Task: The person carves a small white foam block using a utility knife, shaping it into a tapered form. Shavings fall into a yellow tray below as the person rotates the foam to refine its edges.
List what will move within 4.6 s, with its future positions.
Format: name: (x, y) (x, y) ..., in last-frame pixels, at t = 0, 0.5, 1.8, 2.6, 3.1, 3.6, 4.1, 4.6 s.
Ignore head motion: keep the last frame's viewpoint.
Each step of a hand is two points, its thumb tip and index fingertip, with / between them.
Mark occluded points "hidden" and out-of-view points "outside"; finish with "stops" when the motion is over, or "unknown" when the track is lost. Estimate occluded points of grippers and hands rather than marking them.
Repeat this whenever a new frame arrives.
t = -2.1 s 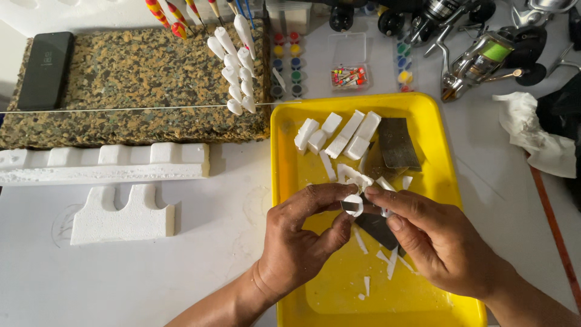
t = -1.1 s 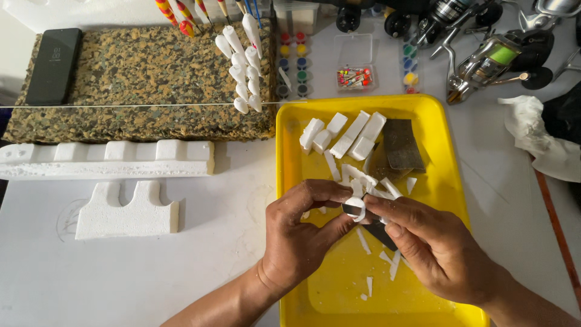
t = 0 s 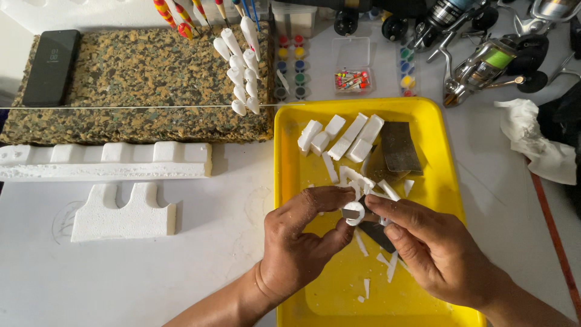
left hand: (351, 217)/(347, 201) (349, 220)/(355, 197) (354, 221)/(353, 198) (352, 218)/(357, 196) (350, 214)/(346, 194) (350, 219)/(351, 194) (349, 219)/(356, 195) (352, 221)/(361, 196)

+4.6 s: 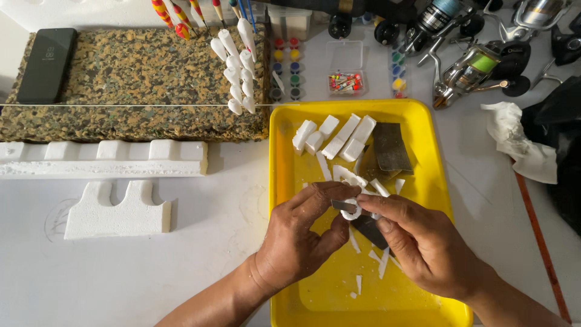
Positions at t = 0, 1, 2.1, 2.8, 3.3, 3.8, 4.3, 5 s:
small tapered white foam piece: (350, 209) (355, 204) (347, 192) (355, 202) (352, 208) (355, 204) (351, 208) (346, 211)
white and red utility knife: (375, 215) (381, 177) (361, 172) stops
dark folded sandpaper piece: (369, 229) (369, 229) (411, 204) (403, 199) (379, 205) (392, 184) (381, 200) (376, 205)
left hand: (345, 216)/(354, 192) (352, 217)/(361, 192) (351, 211)/(348, 186) (357, 218)/(358, 195) (354, 219)/(360, 198) stops
right hand: (383, 228)/(364, 203) (386, 191)/(369, 158) (410, 205)/(405, 188) (385, 219)/(389, 186) (373, 228)/(361, 207) (380, 202)/(378, 181) (380, 223)/(364, 201) (376, 226)/(359, 209)

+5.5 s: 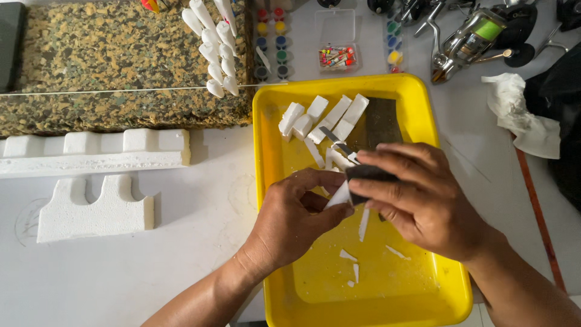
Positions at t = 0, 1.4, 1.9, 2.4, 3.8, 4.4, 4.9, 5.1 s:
small tapered white foam piece: (340, 195) (338, 197) (342, 192) (343, 192) (352, 189) stops
dark folded sandpaper piece: (372, 183) (370, 191) (377, 179) (389, 162) (391, 161) (379, 187) (378, 178) (389, 170)
left hand: (351, 209)/(347, 190) (353, 209)/(351, 185) (354, 207)/(352, 186) (352, 208)/(348, 187) (351, 209)/(353, 181) (350, 209)/(357, 182) (352, 211)/(354, 187) (352, 211)/(354, 186)
right hand: (367, 200)/(355, 183) (366, 208)/(352, 191) (371, 198)/(359, 176) (380, 176)/(370, 159) (383, 174)/(373, 156) (372, 212)/(360, 187) (368, 198)/(359, 176) (374, 192)/(371, 169)

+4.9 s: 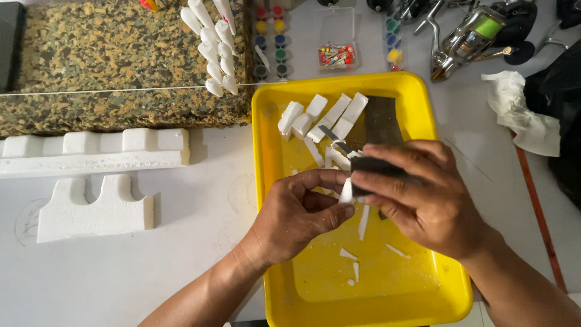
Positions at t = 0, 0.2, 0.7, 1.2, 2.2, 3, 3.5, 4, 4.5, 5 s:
dark folded sandpaper piece: (377, 177) (388, 169) (368, 187) (379, 165) (371, 191) (368, 187) (389, 158) (369, 188) (376, 181) (389, 155)
left hand: (351, 210)/(354, 186) (351, 210)/(353, 185) (351, 209)/(349, 196) (351, 213)/(349, 185) (354, 216)/(348, 193) (355, 215)/(344, 196) (356, 220)/(349, 191) (359, 215)/(343, 194) (349, 205)/(351, 178) (352, 208)/(353, 179)
right hand: (367, 196)/(358, 175) (373, 191)/(370, 168) (363, 206)/(347, 189) (369, 184)/(362, 161) (361, 213)/(355, 190) (362, 206)/(352, 183) (377, 175)/(375, 153) (362, 209)/(354, 187) (367, 199)/(359, 179) (380, 171)/(374, 152)

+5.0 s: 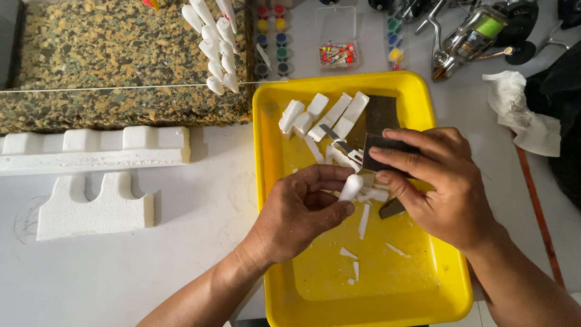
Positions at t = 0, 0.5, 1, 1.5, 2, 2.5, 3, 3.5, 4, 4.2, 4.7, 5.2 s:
small tapered white foam piece: (350, 189) (347, 190) (340, 198) (346, 192) (345, 191) (341, 197) (342, 195) (346, 193) (343, 190) stops
dark folded sandpaper piece: (389, 154) (383, 171) (369, 186) (383, 163) (390, 160) (371, 188) (371, 182) (389, 156) (395, 160) (370, 195) (375, 193) (371, 189)
left hand: (352, 207)/(353, 178) (351, 211)/(352, 177) (353, 212)/(348, 189) (353, 213)/(351, 184) (357, 214)/(347, 186) (360, 218)/(346, 187) (359, 215)/(346, 184) (360, 217)/(345, 184) (359, 213)/(342, 181) (351, 211)/(334, 186) (346, 207)/(340, 185) (351, 204)/(337, 185)
right hand: (381, 170)/(374, 151) (370, 195)/(368, 168) (361, 205)/(353, 183) (370, 181)/(368, 159) (376, 181)/(377, 155) (364, 210)/(356, 186) (364, 201)/(356, 179) (378, 172)/(377, 153) (382, 179)/(386, 146) (359, 225)/(357, 190) (361, 216)/(360, 187) (359, 212)/(355, 187)

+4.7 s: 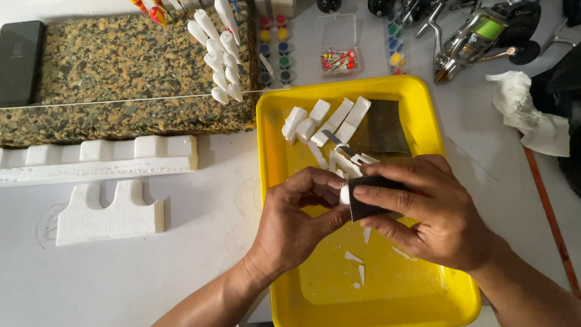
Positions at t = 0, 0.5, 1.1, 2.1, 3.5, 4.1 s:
dark folded sandpaper piece: (376, 197) (372, 193) (383, 172) (371, 195) (389, 163) (389, 160)
right hand: (364, 220)/(361, 192) (361, 216)/(356, 191) (371, 191)/(367, 165) (362, 221)/(354, 194) (378, 183)/(376, 162) (379, 180)/(377, 159)

